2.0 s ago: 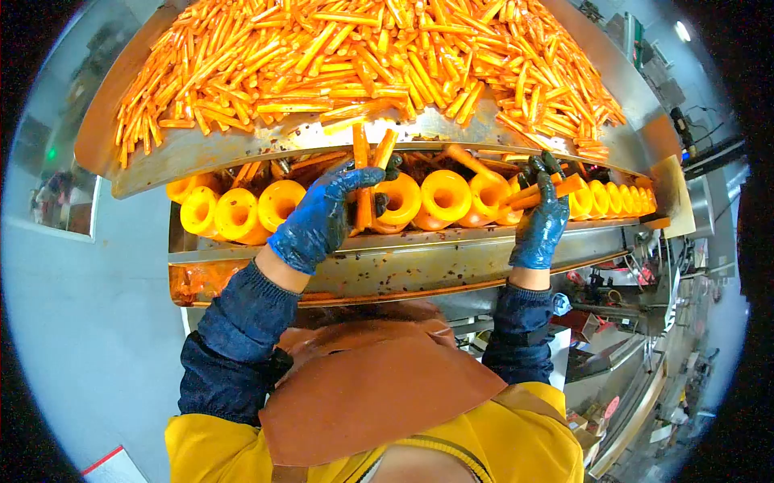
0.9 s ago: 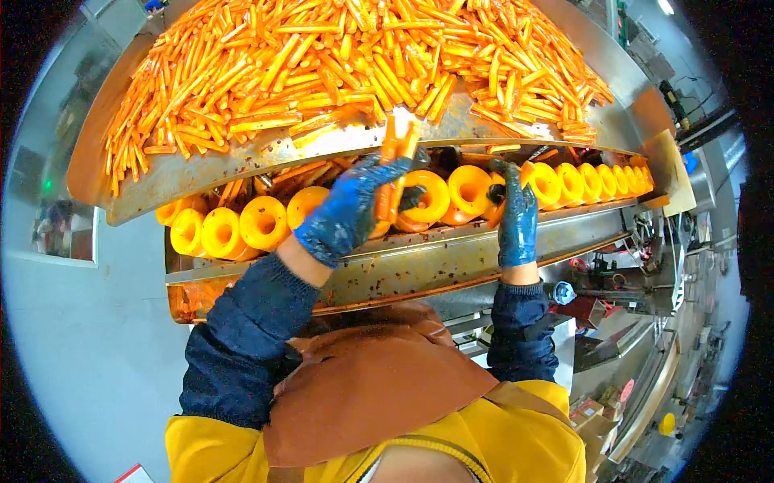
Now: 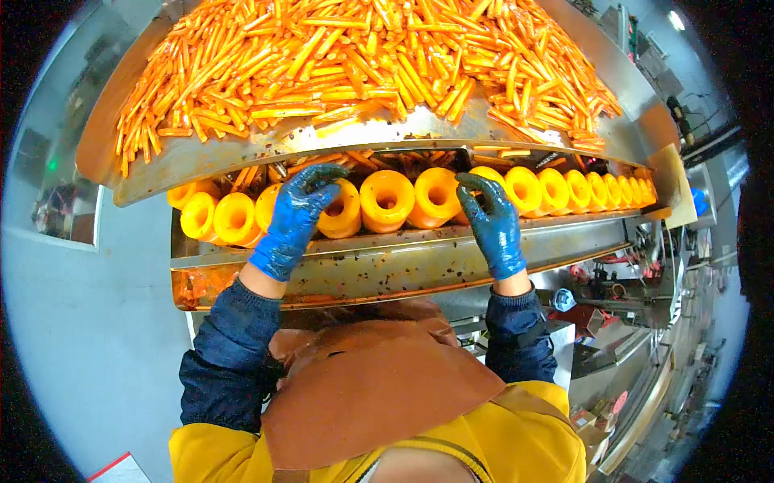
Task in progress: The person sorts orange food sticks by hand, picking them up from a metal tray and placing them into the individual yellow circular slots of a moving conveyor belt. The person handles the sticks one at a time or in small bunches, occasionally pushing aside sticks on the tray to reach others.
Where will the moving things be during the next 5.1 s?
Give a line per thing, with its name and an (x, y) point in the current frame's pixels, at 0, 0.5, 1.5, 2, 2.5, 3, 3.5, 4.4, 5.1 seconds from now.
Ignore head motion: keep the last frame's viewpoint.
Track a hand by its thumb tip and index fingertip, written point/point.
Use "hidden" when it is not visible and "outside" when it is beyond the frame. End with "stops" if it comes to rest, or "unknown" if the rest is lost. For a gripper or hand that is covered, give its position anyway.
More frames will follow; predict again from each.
large bunch of orange food sticks: hidden hidden (287, 45) (257, 110) (247, 109) (244, 134) (261, 162) (280, 172) (278, 175)
bunch of orange food sticks: hidden (537, 110) (413, 170) (376, 175) hidden hidden hidden hidden hidden
bunch of orange food sticks: hidden hidden hidden hidden (518, 118) (504, 115) (503, 137) (475, 171) (487, 172)
left hand: (338, 191)/(342, 172) (344, 118)/(361, 88) (281, 20)/(272, 17) (247, 90)/(245, 87) (234, 86)/(230, 83) (212, 106)/(224, 100) (241, 128)/(241, 125) (258, 137)/(260, 136) (257, 140)/(256, 137)
right hand: (462, 194)/(465, 179) (552, 119)/(532, 89) (405, 180)/(406, 177) (364, 189)/(361, 175) (533, 125)/(536, 115) (517, 126)/(514, 110) (490, 143)/(493, 140) (465, 171)/(465, 164) (480, 175)/(485, 168)

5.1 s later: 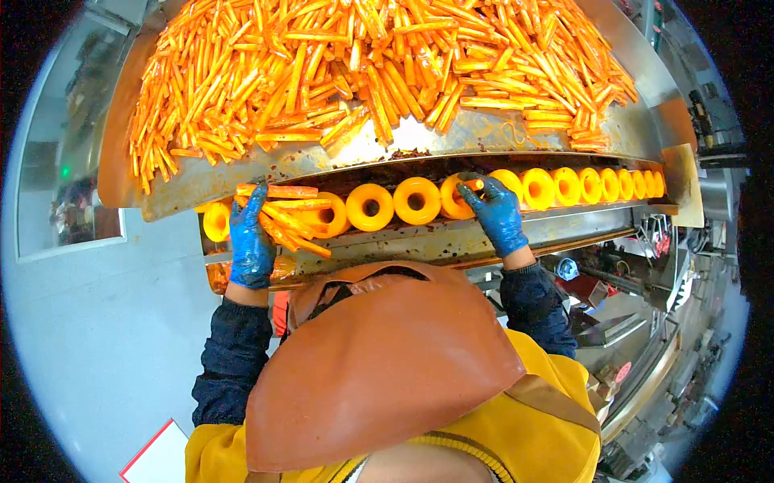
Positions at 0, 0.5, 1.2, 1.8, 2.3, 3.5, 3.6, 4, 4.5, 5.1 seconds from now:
large bunch of orange food sticks: (283, 215) (292, 211) (362, 202) (382, 193) (390, 199) hidden hidden hidden hidden hidden
bunch of orange food sticks: (469, 187) (495, 186) hidden hidden hidden hidden hidden hidden hidden hidden
orange food stick: hidden hidden hidden (412, 181) (432, 204) hidden hidden hidden hidden hidden
orange food stick: hidden hidden hidden (429, 250) (429, 250) (416, 252) (425, 241) (359, 209) hidden hidden
bunch of orange food sticks: hidden hidden hidden hidden hidden (345, 132) (345, 132) (345, 132) (345, 132) (330, 190)
left hand: (260, 191)/(259, 183) (270, 187)/(270, 179) (377, 179)/(376, 166) (390, 161)/(388, 149) (395, 182)/(396, 172) (317, 192)/(318, 175) (298, 188)/(299, 172) (271, 192)/(272, 178) (251, 170)/(243, 149) (244, 159)/(235, 138)
right hand: (461, 191)/(469, 181) (483, 185)/(488, 178) (424, 200)/(432, 181) (421, 197)/(426, 178) (426, 209)/(433, 191) (419, 252)/(421, 250) (420, 244)/(420, 238) (356, 210)/(359, 198) (349, 156)/(340, 140) (324, 202)/(326, 185)

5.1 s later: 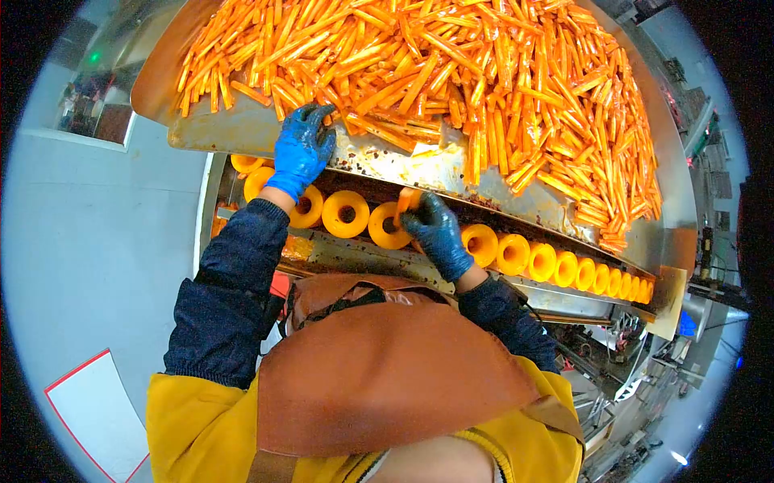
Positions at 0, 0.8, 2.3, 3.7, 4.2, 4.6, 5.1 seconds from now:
bunch of orange food sticks: (484, 147) (498, 171) (450, 218) hidden hidden hidden hidden
bunch of orange food sticks: hidden hidden hidden (507, 167) (513, 176) (462, 235) hidden
right hand: (402, 216)/(408, 200) (494, 158)/(489, 152) (441, 206)/(441, 185) (525, 162)/(515, 149) (511, 184)/(515, 165) (452, 224)/(456, 207) (551, 220)/(552, 200)

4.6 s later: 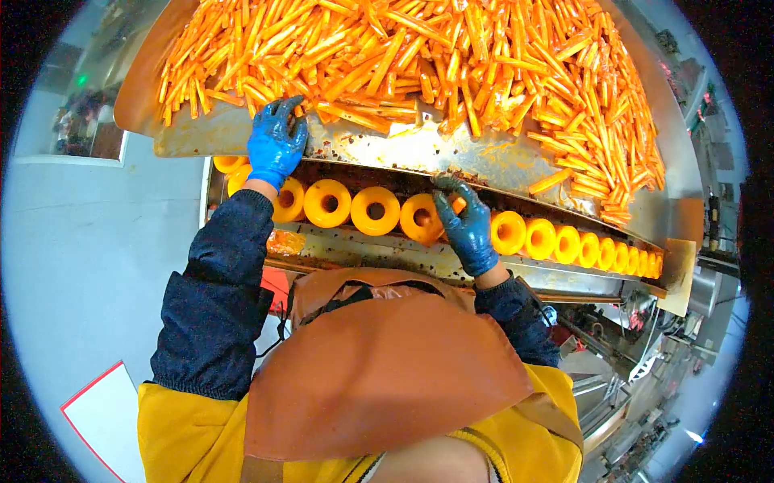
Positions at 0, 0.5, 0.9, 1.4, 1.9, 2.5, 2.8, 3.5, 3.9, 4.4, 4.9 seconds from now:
bunch of orange food sticks: hidden hidden (542, 134) (505, 140) (460, 208) (461, 218) (455, 231) hidden hidden hidden hidden
bunch of orange food sticks: hidden hidden hidden hidden (510, 157) (510, 157) (510, 157) (510, 157) (583, 176) (515, 152) (543, 241)
bunch of orange food sticks: hidden hidden hidden hidden hidden hidden hidden (370, 115) (406, 88) (415, 99) (414, 105)
left hand: (301, 121)/(300, 99) (302, 121)/(301, 98) (302, 120)/(299, 97) (302, 121)/(300, 99) (302, 122)/(301, 99) (303, 121)/(301, 99) (303, 122)/(301, 100) (338, 100)/(319, 69) (414, 121)/(428, 81) (407, 115)/(427, 85) (355, 139)/(361, 112)
right hand: (433, 203)/(436, 185) (546, 194)/(545, 173) (558, 136)/(556, 133) (505, 148)/(513, 135) (443, 211)/(447, 196) (453, 218)/(459, 198) (433, 222)/(435, 200) (518, 169)/(521, 157) (587, 189)/(591, 168) (511, 164)/(517, 146) (536, 229)/(539, 226)

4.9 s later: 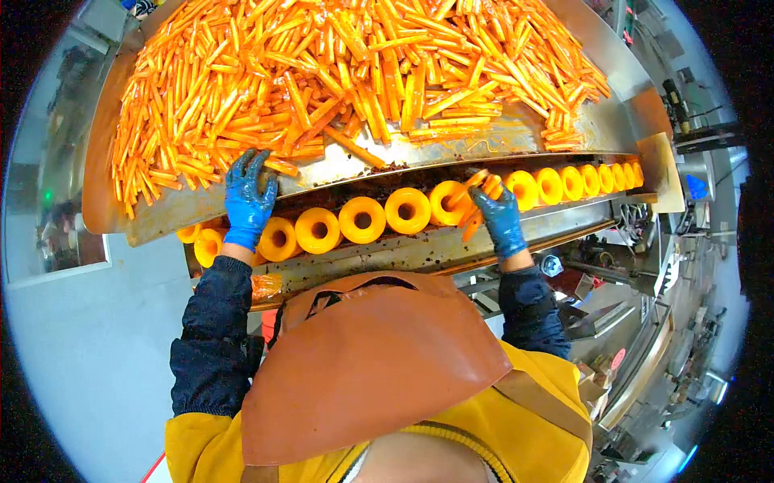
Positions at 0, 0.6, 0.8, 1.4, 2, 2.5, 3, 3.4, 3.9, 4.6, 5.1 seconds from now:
bunch of orange food sticks: (476, 197) (449, 214) (429, 200) hidden hidden hidden hidden hidden hidden hidden hidden
bunch of orange food sticks: (447, 130) (447, 130) (447, 130) (422, 123) (401, 208) hidden hidden hidden hidden hidden hidden
pair of orange food sticks: hidden hidden hidden (380, 122) (365, 128) (274, 204) (334, 224) (298, 226) hidden hidden hidden
bunch of orange food sticks: hidden hidden hidden hidden hidden (464, 108) (450, 108) (451, 110) (380, 177) (288, 217) (253, 236)
left hand: (272, 176)/(266, 153) (356, 157)/(361, 142) (364, 158)/(362, 137) (364, 134)/(384, 112) (354, 127)/(367, 115) (281, 210)/(275, 203) (346, 230)/(338, 217) (316, 228)/(311, 215) (231, 174)/(224, 158) stops
right hand: (473, 189)/(475, 184) (445, 191)/(444, 176) (414, 196)/(422, 176) (444, 133)/(438, 123) (391, 190)/(393, 178) (419, 162)/(419, 148) (471, 106)/(462, 96) (464, 116)/(462, 108) (379, 184)/(380, 167) (292, 228)/(305, 218) (268, 242)/(265, 229)

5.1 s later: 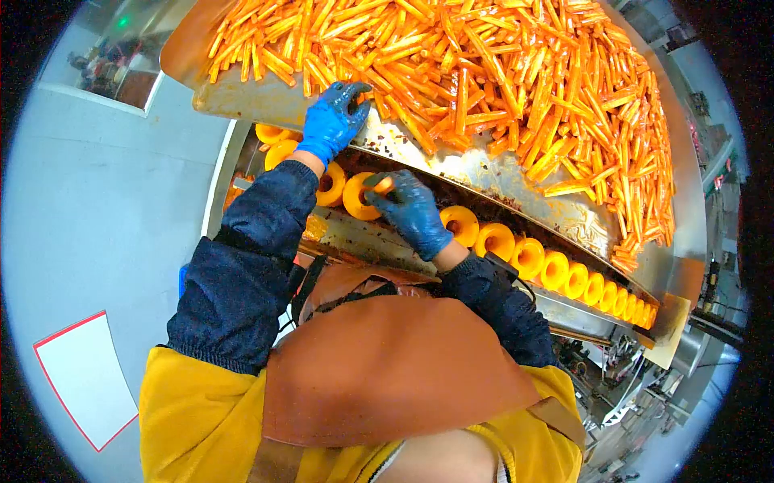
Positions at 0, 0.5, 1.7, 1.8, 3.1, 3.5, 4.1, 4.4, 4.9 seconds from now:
bunch of orange food sticks: hidden (447, 131) (447, 200) (465, 205) hidden hidden hidden hidden hidden
bunch of orange food sticks: hidden hidden hidden hidden (539, 128) (574, 198) (491, 223) (527, 241) (491, 213)
right hand: (376, 200)/(378, 184) (465, 144)/(456, 114) (442, 197)/(444, 184) (444, 197)/(446, 183) (527, 127)/(542, 123) (583, 177)/(581, 169) (497, 233)/(510, 210) (530, 247)/(550, 224) (468, 226)/(475, 205)

